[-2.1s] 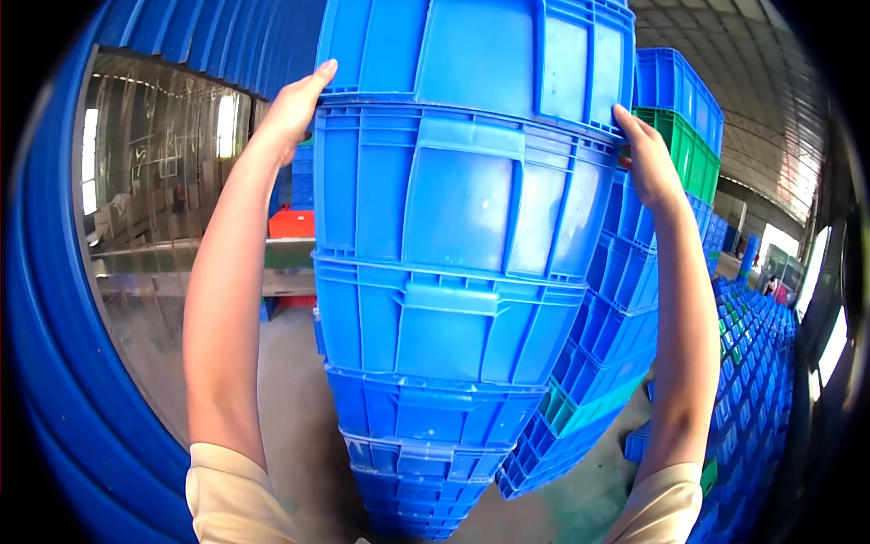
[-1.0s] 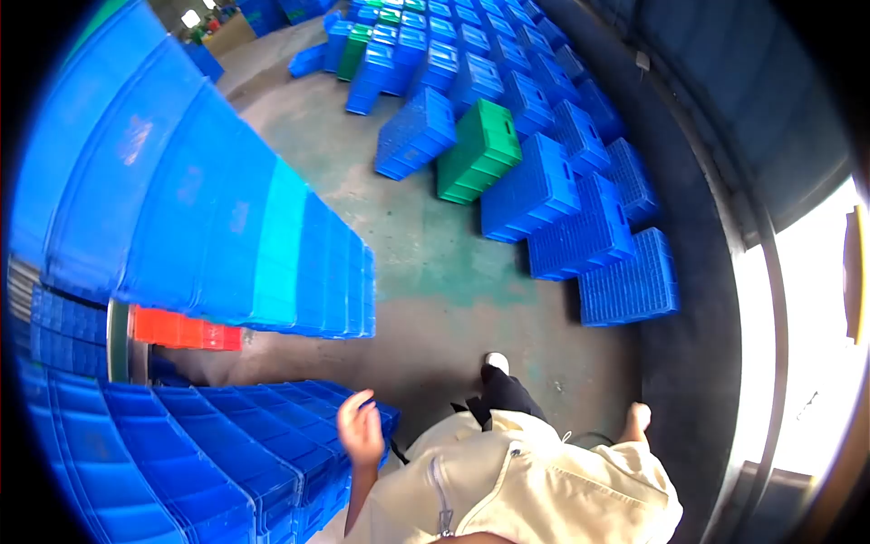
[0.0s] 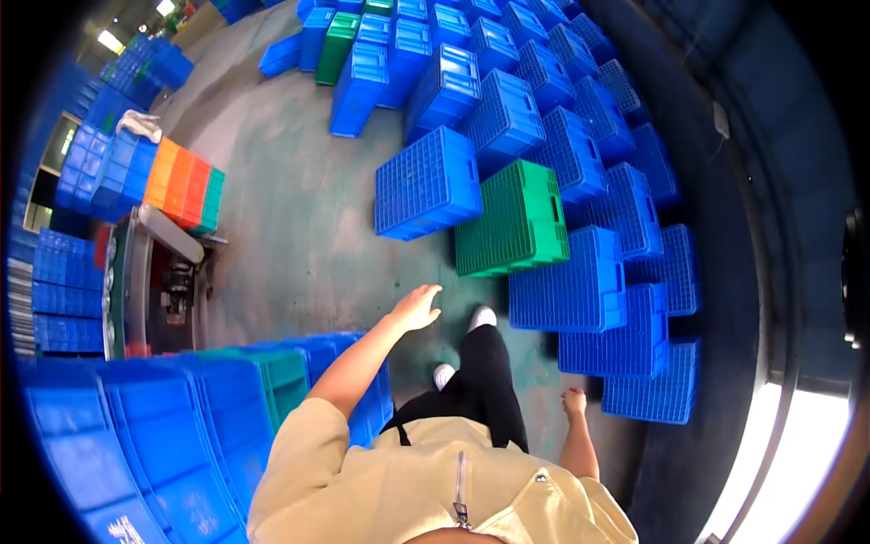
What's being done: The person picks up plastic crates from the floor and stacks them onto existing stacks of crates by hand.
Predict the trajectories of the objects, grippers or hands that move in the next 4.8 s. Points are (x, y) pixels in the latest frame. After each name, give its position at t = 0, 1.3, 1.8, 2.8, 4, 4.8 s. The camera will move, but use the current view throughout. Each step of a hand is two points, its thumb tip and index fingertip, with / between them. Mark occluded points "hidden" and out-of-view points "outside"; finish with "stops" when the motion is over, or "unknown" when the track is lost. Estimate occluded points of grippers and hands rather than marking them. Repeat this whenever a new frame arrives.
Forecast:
blue plastic crate: (427, 184) (371, 192) (345, 194) hidden (404, 218) (404, 218)
green plastic crate: (511, 219) (445, 226) (417, 196) (343, 185) (390, 188) (390, 188)
blue plastic crate: (567, 279) (567, 279) (567, 279) (567, 279) (567, 279) (499, 279)
blue plastic crate: (614, 336) (614, 336) (614, 336) (614, 336) (614, 336) (577, 332)
left hand: (437, 310)/(439, 289) (392, 155)/(376, 151) (318, 198)/(309, 204) (349, 223)/(349, 224) (474, 263)/(484, 243) (542, 282)/(520, 267)
right hand: (566, 391)/(569, 388) (452, 208)/(471, 198) (415, 183)/(425, 176) (410, 250)/(416, 248) (571, 369)/(580, 376) (599, 347)/(618, 341)

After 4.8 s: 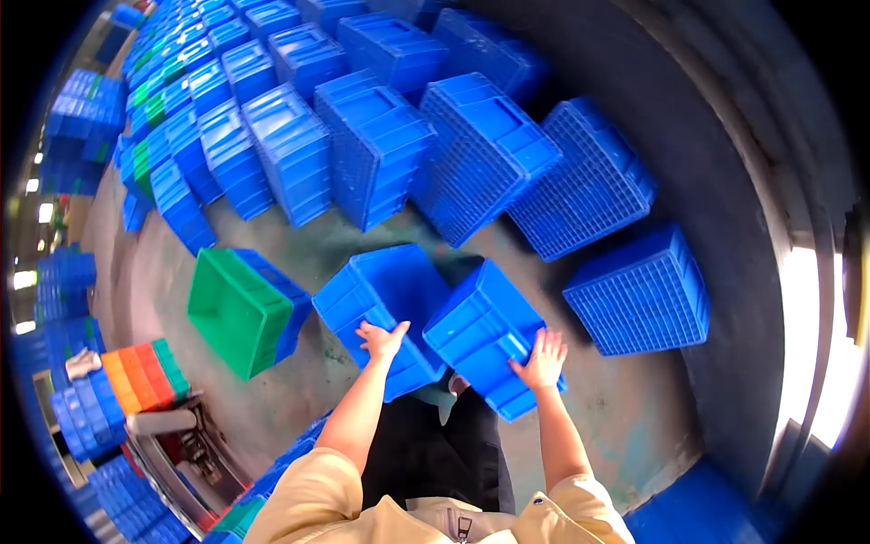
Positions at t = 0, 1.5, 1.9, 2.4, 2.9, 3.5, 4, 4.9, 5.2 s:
blue plastic crate: (383, 316) (206, 318) (215, 312) (230, 304) stops
blue plastic crate: (492, 337) (188, 334) (170, 334) (169, 326) (174, 321) stops
blue plastic crate: (582, 180) (582, 180) (582, 180) (582, 180) (582, 180) (582, 180) (605, 168) (588, 249) (573, 236)
blue plastic crate: (639, 292) (639, 292) (639, 292) (639, 292) (639, 292) (639, 292) (662, 302) (617, 367) (614, 370)
left hand: (399, 325)/(368, 322) (216, 370)/(226, 363) (192, 392)/(203, 383) (182, 370)/(189, 367) (177, 374)/(189, 366) (493, 331)/(480, 278) (647, 211)/(643, 165) (617, 299)/(609, 248) (610, 262)/(595, 242)
right hand: (516, 362)/(542, 336) (187, 390)/(180, 371) (183, 382)/(176, 376) (323, 393)/(319, 377) (439, 438)/(454, 430) (648, 348)/(668, 340) (679, 315)/(677, 316) (649, 393)/(638, 393) (656, 391)/(647, 393)

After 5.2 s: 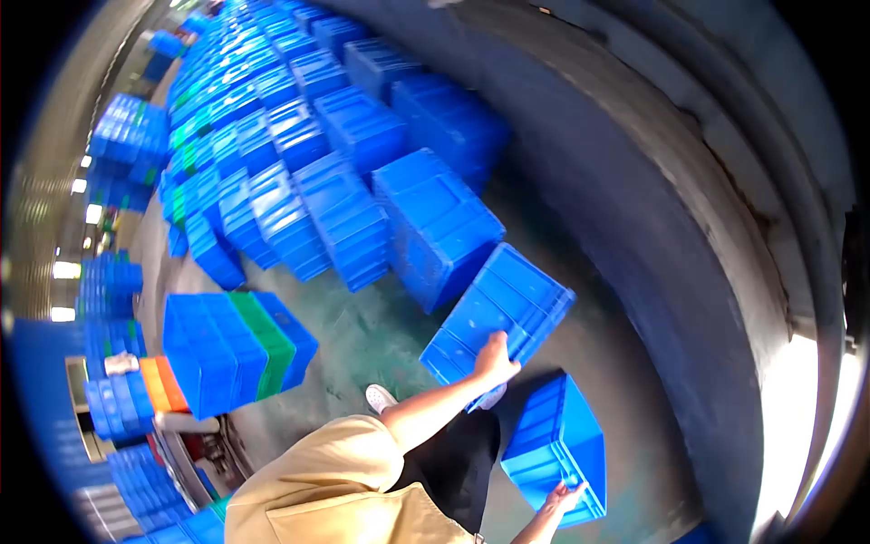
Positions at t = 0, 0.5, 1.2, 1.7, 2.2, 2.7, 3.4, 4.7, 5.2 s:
blue plastic crate: (498, 324) (298, 313) (180, 370) (186, 383) (185, 353) stops
blue plastic crate: (555, 452) (542, 439) (137, 342) (122, 355) (136, 381) (136, 372) (138, 362) stops
blue plastic crate: (343, 218) (343, 218) (343, 218) (343, 218) (343, 218) (343, 218) (343, 218) (345, 213) (351, 314)
blue plastic crate: (438, 228) (438, 228) (438, 228) (438, 228) (438, 228) (438, 228) (438, 228) (448, 241) (450, 303)
left hand: (514, 360)/(500, 338) (184, 397)/(177, 383) (170, 409)/(179, 409) (165, 417)/(173, 410) (129, 428)/(124, 431) (126, 410)/(125, 417) (124, 404)/(121, 408) (333, 241)/(325, 207) (339, 298)/(314, 297)
right hand: (588, 483)/(579, 482) (547, 520)/(548, 508) (93, 412)/(92, 402) (103, 408)/(105, 409) (162, 436)/(167, 434) (315, 391)/(320, 390) (333, 415)/(340, 415) (478, 253)/(476, 261) (451, 311)/(468, 270)

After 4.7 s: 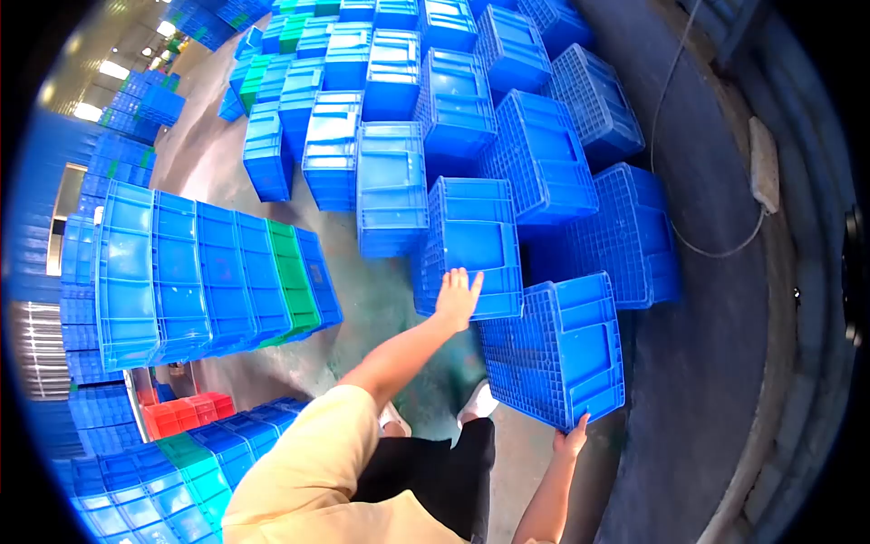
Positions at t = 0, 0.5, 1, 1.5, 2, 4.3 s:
blue plastic crate: (469, 248) (416, 367) (216, 368) (66, 337) (73, 327) (57, 300)
blue plastic crate: (555, 351) (521, 426) (429, 454) (235, 468) hidden (52, 298)
left hand: (464, 319)/(478, 274) (439, 388)/(406, 362) unknown
right hand: (589, 416)/(578, 410) (542, 459)/(579, 439) unknown

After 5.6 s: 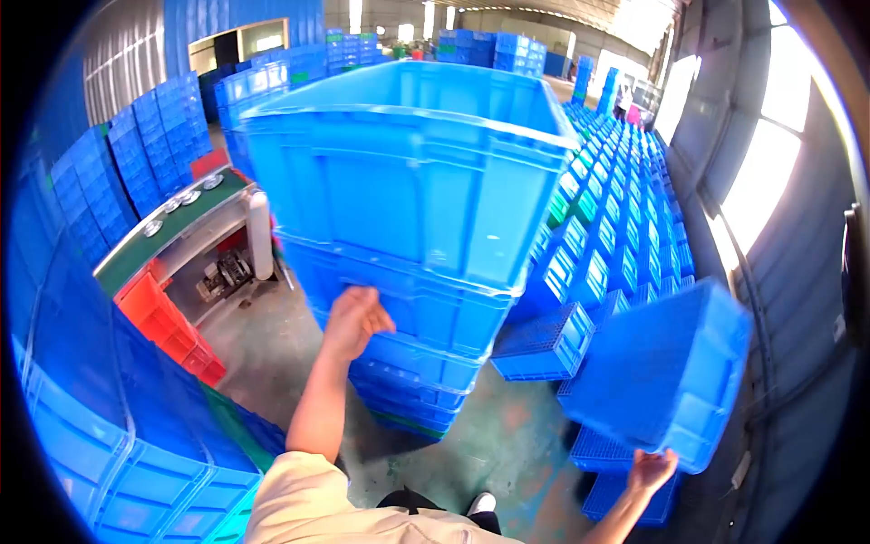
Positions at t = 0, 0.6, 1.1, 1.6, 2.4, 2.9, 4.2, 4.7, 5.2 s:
blue plastic crate: (659, 374) (507, 53) (411, 43) (497, 70) stops
blue plastic crate: (625, 438) (625, 438) (625, 438) (625, 438) (632, 436) (608, 457) (491, 518) (499, 524) (523, 524)
blue plastic crate: (637, 492) (637, 492) (637, 492) (637, 492) (652, 494) (643, 522) (584, 467) (570, 480) (590, 472)
left hand: (357, 294)/(361, 291) (268, 37)/(251, 19) (250, 103)/(256, 94) (364, 469)/(359, 466) (663, 461)/(674, 438) (645, 478)/(660, 459) (553, 508)/(545, 505) (542, 468)/(517, 462) (567, 459)/(558, 455)
right hand: (668, 449)/(667, 439) (723, 155)/(710, 109) (555, 102)/(562, 91) outside (666, 517)/(651, 526) outside (592, 482)/(602, 475) (577, 538)/(577, 542) (606, 507)/(599, 507)

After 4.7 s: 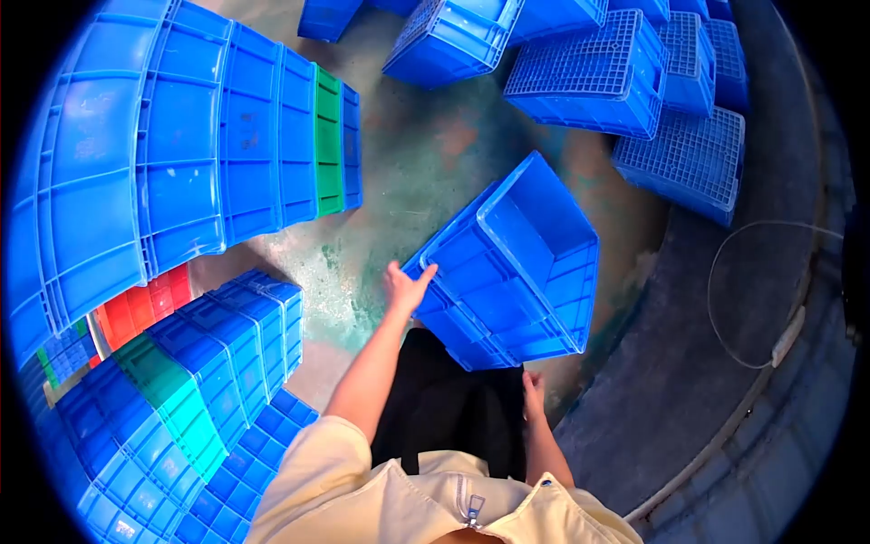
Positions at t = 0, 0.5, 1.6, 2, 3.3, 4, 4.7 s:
blue plastic crate: (446, 316) (456, 337) hidden hidden hidden hidden hidden
blue plastic crate: (519, 261) (525, 283) hidden hidden hidden hidden hidden
left hand: (432, 269)/(391, 261) (454, 267)/(446, 251) unknown
right hand: (524, 374)/(534, 368) (550, 358)/(542, 349) unknown

